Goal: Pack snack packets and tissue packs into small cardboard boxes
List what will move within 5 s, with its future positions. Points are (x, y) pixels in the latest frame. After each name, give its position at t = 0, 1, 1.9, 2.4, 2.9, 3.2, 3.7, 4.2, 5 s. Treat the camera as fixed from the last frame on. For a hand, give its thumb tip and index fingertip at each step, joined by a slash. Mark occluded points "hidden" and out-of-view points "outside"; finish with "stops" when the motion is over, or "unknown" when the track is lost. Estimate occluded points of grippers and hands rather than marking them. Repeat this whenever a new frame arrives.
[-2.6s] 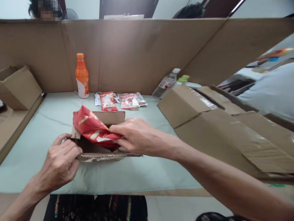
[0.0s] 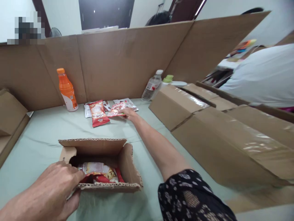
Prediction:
small cardboard box with clear tape: (100, 167) (96, 165) (101, 166) (96, 163) (98, 166) (87, 162) (148, 144) (160, 118) (159, 119)
pink and white snack packet: (118, 110) (83, 159) (85, 162) (89, 164) hidden hidden hidden hidden hidden
white packet with brown squares: (129, 104) (129, 104) (129, 104) (129, 104) (129, 104) (129, 104) (129, 104) (129, 104) (120, 110)
left hand: (71, 187)/(87, 181) (73, 184)/(74, 183) (74, 196)/(80, 192) (60, 183)/(62, 164) (63, 172)/(69, 161) (56, 180)/(58, 162) (121, 144)/(121, 126) (97, 148)/(99, 138) (102, 155)/(101, 147)
right hand: (115, 108)/(116, 107) (100, 160)/(100, 161) (106, 160)/(104, 163) (130, 175)/(117, 175) (120, 200)/(106, 159) (110, 187)/(100, 159) (171, 158)/(167, 140) (154, 122)/(163, 110) (115, 116)/(117, 112)

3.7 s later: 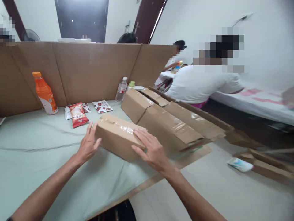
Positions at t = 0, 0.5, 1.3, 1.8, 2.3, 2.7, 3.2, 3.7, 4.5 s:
small cardboard box with clear tape: (119, 138) (126, 116) stops
small plain cardboard box: outside outside outside outside outside (26, 152) (60, 166) (61, 164) (61, 173)
small red and white snack packet: (78, 114) (78, 114) (78, 114) (78, 114) (78, 114) (78, 114) (78, 114) (75, 121) (44, 173)
white packet with brown squares: (102, 107) (102, 107) (99, 112) (91, 117) (90, 116) (88, 116) (87, 115) (85, 120) (85, 120)
left hand: (98, 140)/(97, 125) (78, 149)/(80, 139) (83, 155)/(82, 147) (67, 148)/(64, 137) unknown
right hand: (132, 144)/(130, 132) (121, 119)/(127, 110) (94, 118)/(96, 114) (92, 125)/(90, 122) (91, 125)/(89, 121) (87, 123)/(88, 120) (87, 121)/(89, 118) (74, 122)/(76, 120) (66, 165)/(68, 169)

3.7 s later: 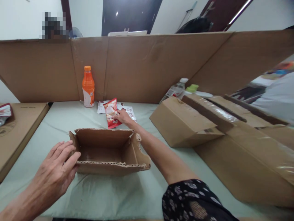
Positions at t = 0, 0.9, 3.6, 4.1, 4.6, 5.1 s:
small plain cardboard box: (108, 152) (108, 159) (110, 153) (114, 158) (117, 160) (115, 157)
small red and white snack packet: (112, 114) (90, 154) (113, 160) stops
white packet with brown squares: (129, 114) (129, 114) (104, 155) (110, 154) stops
white packet with brown squares: (102, 107) (102, 107) (102, 107) (107, 106) (109, 108) (121, 129)
left hand: (73, 160)/(81, 155) (76, 165)/(82, 159) (89, 169)/(91, 170) (93, 175)/(98, 174) (94, 175)/(99, 173) (90, 168)/(90, 171)
right hand: (110, 114)/(112, 113) (108, 154)/(108, 159) (120, 162)/(112, 165) (113, 107)/(115, 107) (109, 104)/(111, 104) (145, 131)/(133, 132)

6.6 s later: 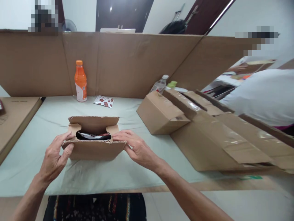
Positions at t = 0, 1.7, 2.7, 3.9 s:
small plain cardboard box: (94, 140) (112, 142) (191, 141) (190, 140)
right hand: (124, 143)/(110, 140) (128, 162)/(124, 140) (194, 152)/(211, 143) (120, 155)/(120, 144)

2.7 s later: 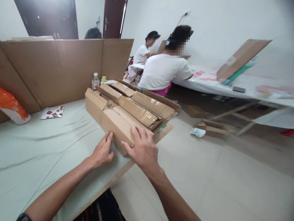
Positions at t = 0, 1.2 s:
left hand: (112, 152)/(111, 133) (50, 182)/(49, 170)
right hand: (125, 139)/(130, 126) (83, 169)/(81, 157)

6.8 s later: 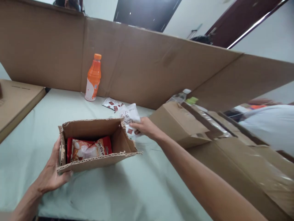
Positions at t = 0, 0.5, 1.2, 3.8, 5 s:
small cardboard box with clear tape: (177, 125) (177, 125) (177, 125) (177, 125) (141, 168)
small plain cardboard box: (94, 146) (98, 151) (97, 151) (31, 74) (31, 74)
small red and white snack packet: (89, 150) (89, 150) (88, 155) (103, 104) (103, 104)
white packet with brown squares: (129, 122) (108, 101) stops
white packet with brown squares: (123, 114) (104, 98) stops
left hand: (74, 167)/(62, 135) (73, 171)/(62, 137) (73, 168)/(62, 139) (34, 103)/(5, 90) (94, 185)/(82, 129)
right hand: (126, 122)/(131, 126) (114, 123)/(108, 124) (99, 156)/(92, 149) (118, 139)/(114, 139) (172, 191)/(160, 191)

